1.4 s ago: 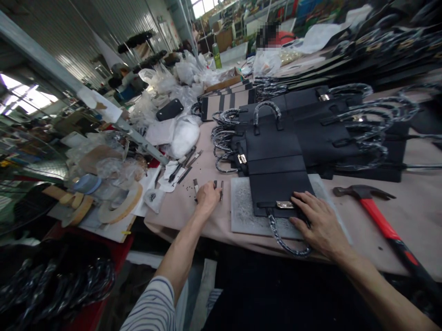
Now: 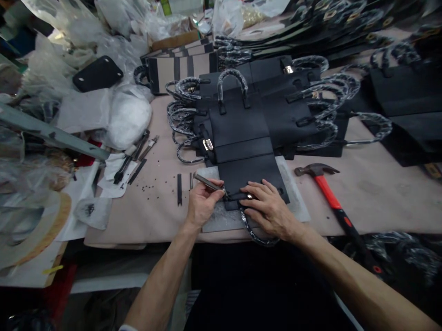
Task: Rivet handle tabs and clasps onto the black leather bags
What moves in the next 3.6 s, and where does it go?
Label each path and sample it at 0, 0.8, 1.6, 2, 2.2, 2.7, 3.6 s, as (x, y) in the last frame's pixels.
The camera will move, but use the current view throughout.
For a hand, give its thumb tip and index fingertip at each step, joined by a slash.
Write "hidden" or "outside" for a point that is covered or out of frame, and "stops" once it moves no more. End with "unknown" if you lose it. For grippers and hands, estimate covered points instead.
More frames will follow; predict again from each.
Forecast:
red and black claw hammer: (335, 205) (335, 205) (335, 205) (335, 205) (335, 205) (340, 213) (290, 207)
silver two-prong punch: (209, 184) (212, 187) (218, 191) (223, 192) (227, 191) (231, 190) (233, 195)
left hand: (224, 191)/(219, 184) (224, 193)/(222, 189) (228, 195)/(228, 192) (231, 195)/(231, 193) (232, 195)/(234, 193) (234, 198)/(238, 193) (233, 198)/(238, 195)
right hand: (247, 209)/(239, 205) (249, 208)/(238, 205) (261, 206)/(252, 198) (307, 212)/(304, 203) (327, 210)/(324, 202) (331, 202)/(330, 208) (318, 216)/(322, 223)

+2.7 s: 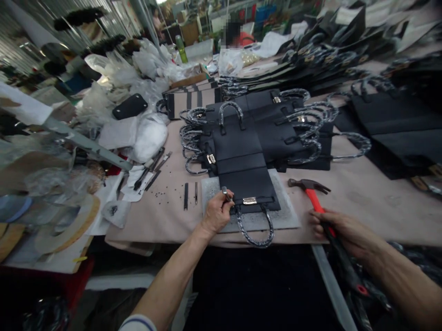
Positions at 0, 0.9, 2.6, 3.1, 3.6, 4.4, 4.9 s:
red and black claw hammer: (323, 218) (266, 203) (333, 210) stops
silver two-prong punch: (227, 194) (230, 199) hidden hidden (244, 178) (241, 182) (243, 185)
right hand: (313, 208)/(315, 214) (280, 207)/(287, 214) unknown

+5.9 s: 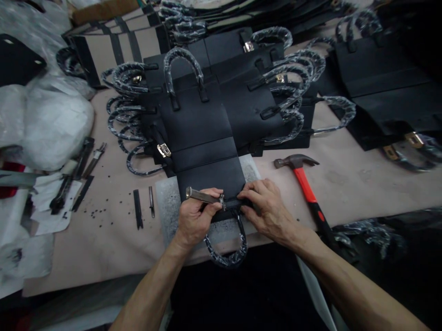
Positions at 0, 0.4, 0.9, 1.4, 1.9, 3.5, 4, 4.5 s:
red and black claw hammer: (311, 200) (311, 200) (311, 200) (311, 200) (311, 200) (311, 200) (332, 213) (377, 244)
silver two-prong punch: (205, 197) (205, 196) (205, 197) (206, 197) (205, 193) (230, 199) (238, 193) (245, 187)
left hand: (220, 202)/(220, 197) (218, 201)/(220, 197) (219, 201)/(220, 197) (220, 202)/(220, 198) (219, 198)/(219, 194) (240, 201)/(244, 197) unknown
right hand: (245, 206)/(238, 200) (259, 215)/(247, 212) (255, 218)/(240, 210) (255, 219)/(240, 213) (254, 219)/(241, 212) (272, 217)/(262, 211) unknown

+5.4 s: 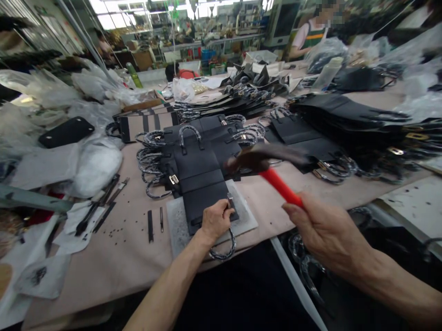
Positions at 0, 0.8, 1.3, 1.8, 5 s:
red and black claw hammer: (295, 201) (270, 205) stops
silver two-prong punch: (231, 201) (229, 202) (189, 191) (131, 227) hidden
left hand: (230, 210)/(232, 210) (230, 210)/(232, 208) (197, 192)/(195, 194) (133, 233)/(130, 243) unknown
right hand: (281, 212)/(290, 223) (243, 212)/(243, 199) (232, 216)/(229, 204) (231, 217)/(229, 206) unknown

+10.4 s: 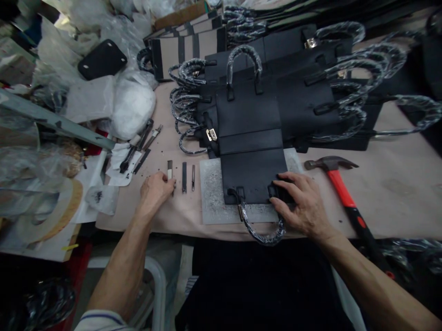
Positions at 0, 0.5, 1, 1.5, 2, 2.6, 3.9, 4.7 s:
flat dark forked chisel: (184, 177) (184, 177) (183, 174) (228, 167) (233, 181) (238, 183) (244, 184) (238, 176)
left hand: (173, 180)/(167, 182) (186, 177)/(182, 181) (190, 175)/(184, 179) (239, 174)/(230, 167) (244, 183)/(239, 180) (247, 184)/(246, 181) (251, 188)/(254, 184) (250, 180)/(243, 178)

